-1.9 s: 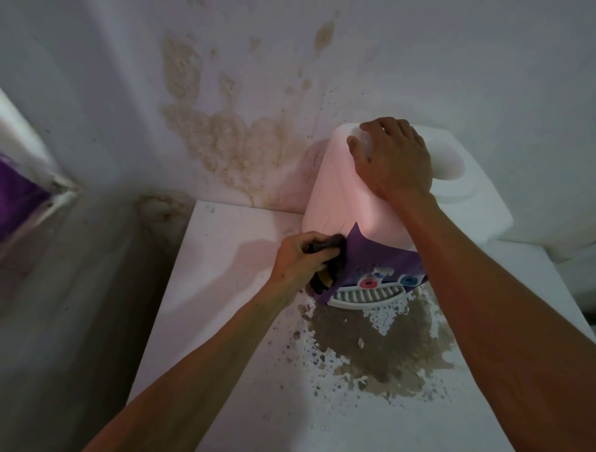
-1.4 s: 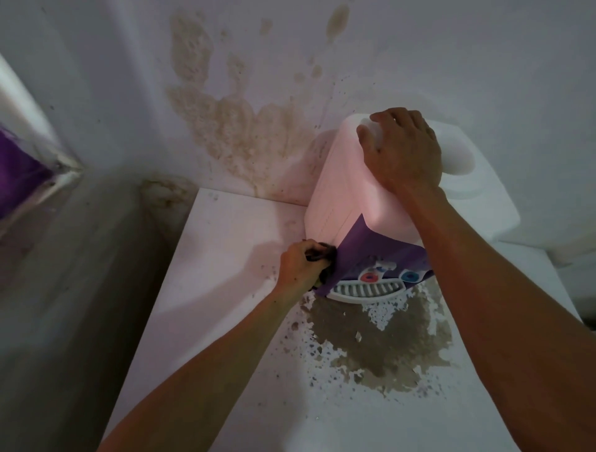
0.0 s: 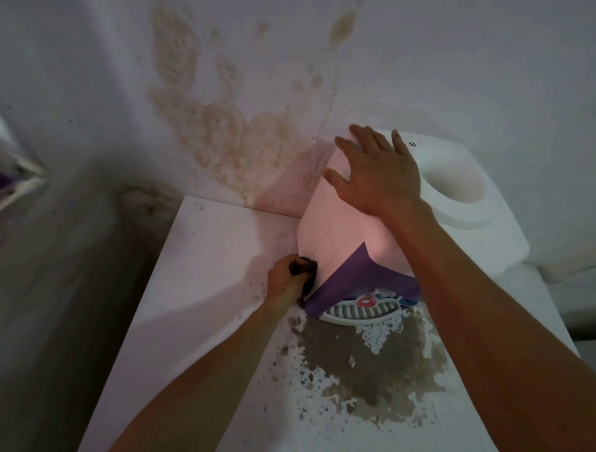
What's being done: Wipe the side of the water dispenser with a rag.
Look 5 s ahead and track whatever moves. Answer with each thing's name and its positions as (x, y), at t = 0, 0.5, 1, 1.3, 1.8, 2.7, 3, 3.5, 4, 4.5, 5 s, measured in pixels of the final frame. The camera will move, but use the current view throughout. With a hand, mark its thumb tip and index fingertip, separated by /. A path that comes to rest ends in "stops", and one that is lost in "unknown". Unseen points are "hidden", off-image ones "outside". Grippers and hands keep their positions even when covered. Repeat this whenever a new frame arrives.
dark rag with yellow stripe: (306, 277) (300, 286) (297, 290) (302, 284) (301, 251) (297, 226) (306, 202) (311, 261) (312, 229) (318, 279) (309, 194)
left hand: (311, 273)/(311, 266) (309, 300)/(310, 292) (299, 309)/(305, 304) (301, 292)/(305, 284) (308, 237)/(302, 241) (302, 218)/(298, 219) (310, 196)/(305, 197) (316, 256)/(311, 257) (317, 226)/(311, 226) (328, 273)/(324, 274) (315, 182)/(310, 186)
right hand: (328, 166)/(342, 132) (326, 165)/(345, 126) (326, 166)/(346, 127) (327, 167)/(347, 128) (329, 165)/(349, 124) (345, 157)/(353, 127) (345, 158)/(353, 127) (345, 158)/(353, 128) (346, 156)/(352, 128) stops

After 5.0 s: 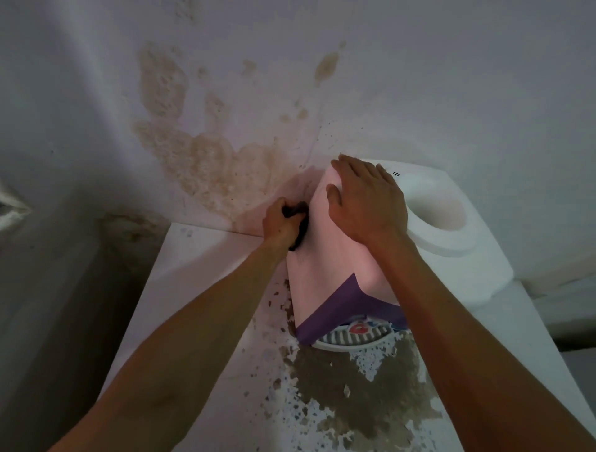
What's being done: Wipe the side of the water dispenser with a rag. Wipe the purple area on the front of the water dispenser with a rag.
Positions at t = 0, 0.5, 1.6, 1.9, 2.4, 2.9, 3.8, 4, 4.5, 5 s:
dark rag with yellow stripe: (299, 222) (316, 274) (362, 194) (341, 172) (349, 156) (383, 194) (459, 302) (473, 323) (505, 317) (410, 306)
left hand: (305, 209)/(300, 213) (320, 277)/(319, 275) (370, 193)/(368, 193) (348, 165)/(351, 164) (360, 161)/(362, 157) (386, 229)/(388, 221) (489, 311)/(477, 309) (496, 290)/(488, 285) (473, 269)/(462, 274) (383, 291)/(390, 268)
right hand: (336, 186)/(340, 160) (339, 181)/(343, 158) (426, 203)/(416, 181) (413, 187)/(404, 167) (420, 180)/(411, 168) (430, 179)/(418, 167) (510, 242)/(490, 232) (558, 262)/(543, 251) (519, 311)/(530, 291) (415, 327)/(421, 300)

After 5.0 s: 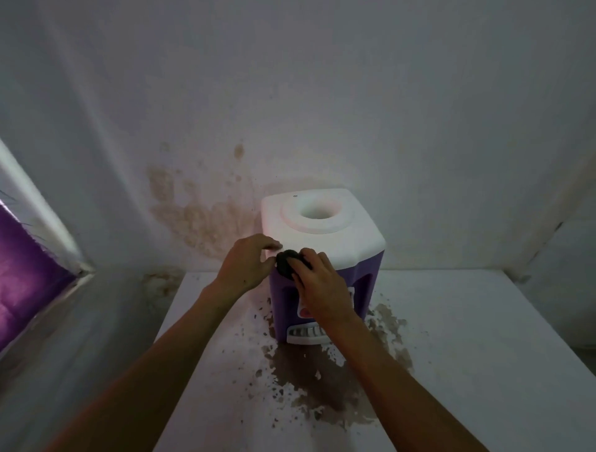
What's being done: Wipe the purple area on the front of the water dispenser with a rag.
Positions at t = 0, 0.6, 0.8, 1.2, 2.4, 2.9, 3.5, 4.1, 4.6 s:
dark rag with yellow stripe: (289, 263) (322, 244) (286, 247) (374, 258) (317, 249) (335, 255) (339, 275) (335, 284) (364, 288)
left hand: (272, 258)/(278, 245) (271, 260)/(270, 241) (270, 262)/(269, 241) (296, 257)/(279, 236) (278, 251)/(282, 238) (308, 260)/(303, 248) (318, 261)/(308, 246) (315, 262)/(309, 248) (318, 272)/(312, 251)
right hand: (297, 277)/(294, 257) (330, 241)/(326, 222) (292, 256)/(288, 242) (382, 250)/(380, 242) (321, 244)/(323, 236) (334, 258)/(339, 244) (341, 257)/(342, 251) (336, 270)/(340, 264) (368, 264)/(371, 264)

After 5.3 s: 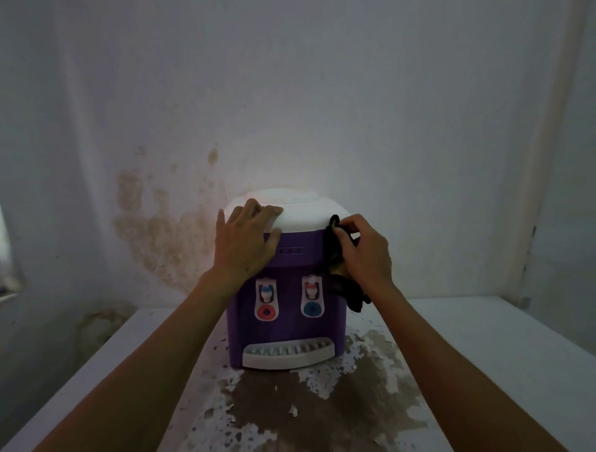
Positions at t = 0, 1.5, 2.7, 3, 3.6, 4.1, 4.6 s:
dark rag with yellow stripe: (339, 263) (353, 271) (351, 253) (336, 252) (316, 257) (337, 255) (332, 251)
left hand: (278, 229)/(276, 210) (298, 227)/(280, 211) (298, 229)/(278, 213) (298, 227)/(279, 212) (290, 223)/(280, 211) stops
right hand: (339, 226)/(341, 226) (352, 239)/(360, 245) (361, 228)/(358, 218) (343, 235)/(347, 225) (321, 240)/(321, 227) (343, 239)/(341, 228) (340, 232)/(338, 218)

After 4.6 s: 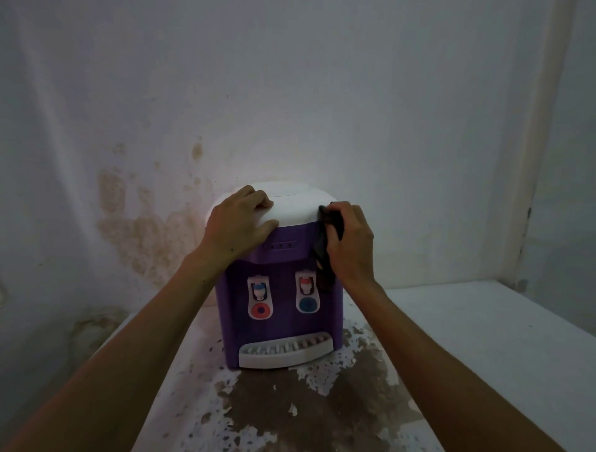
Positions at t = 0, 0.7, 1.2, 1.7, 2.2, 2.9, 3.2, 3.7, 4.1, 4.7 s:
dark rag with yellow stripe: (325, 244) (301, 250) (301, 245) (294, 265) (290, 256) (286, 282) (279, 273) (240, 310) (196, 251) (237, 278)
left hand: (275, 219)/(268, 205) (275, 221)/(268, 205) (261, 216)/(268, 204) (254, 216)/(267, 203) (259, 222)/(268, 202) (257, 226)/(267, 200) (251, 231)/(249, 208) (243, 268)/(244, 279) (208, 221)/(198, 221) (234, 269)/(231, 260)
right hand: (332, 224)/(329, 209) (303, 231)/(296, 224) (306, 221)/(300, 213) (299, 240)/(294, 231) (297, 227)/(293, 218) (283, 260)/(278, 252) (281, 239)/(279, 222) (244, 264)/(238, 252) (280, 211)/(276, 200) (280, 214)/(280, 211)

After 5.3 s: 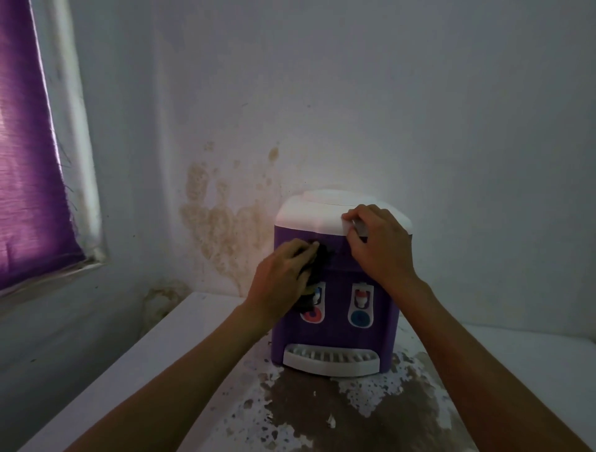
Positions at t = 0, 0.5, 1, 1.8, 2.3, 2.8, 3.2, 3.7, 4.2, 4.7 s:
dark rag with yellow stripe: (313, 274) (318, 269) (326, 263) (342, 295) (340, 263) (344, 280) (349, 282) (350, 288) (319, 286) (332, 291)
left hand: (308, 263)/(315, 244) (320, 242)/(315, 238) (332, 230)/(327, 220) (345, 280)/(352, 270) (347, 245)/(343, 230) (351, 255)/(349, 242) (351, 256)/(352, 242) (356, 258)/(358, 249) (317, 259)/(320, 252) (336, 262)/(338, 255)
right hand: (350, 228)/(350, 220) (352, 231)/(349, 220) (374, 225)/(352, 212) (398, 239)/(383, 215) (395, 243)/(383, 216) stops

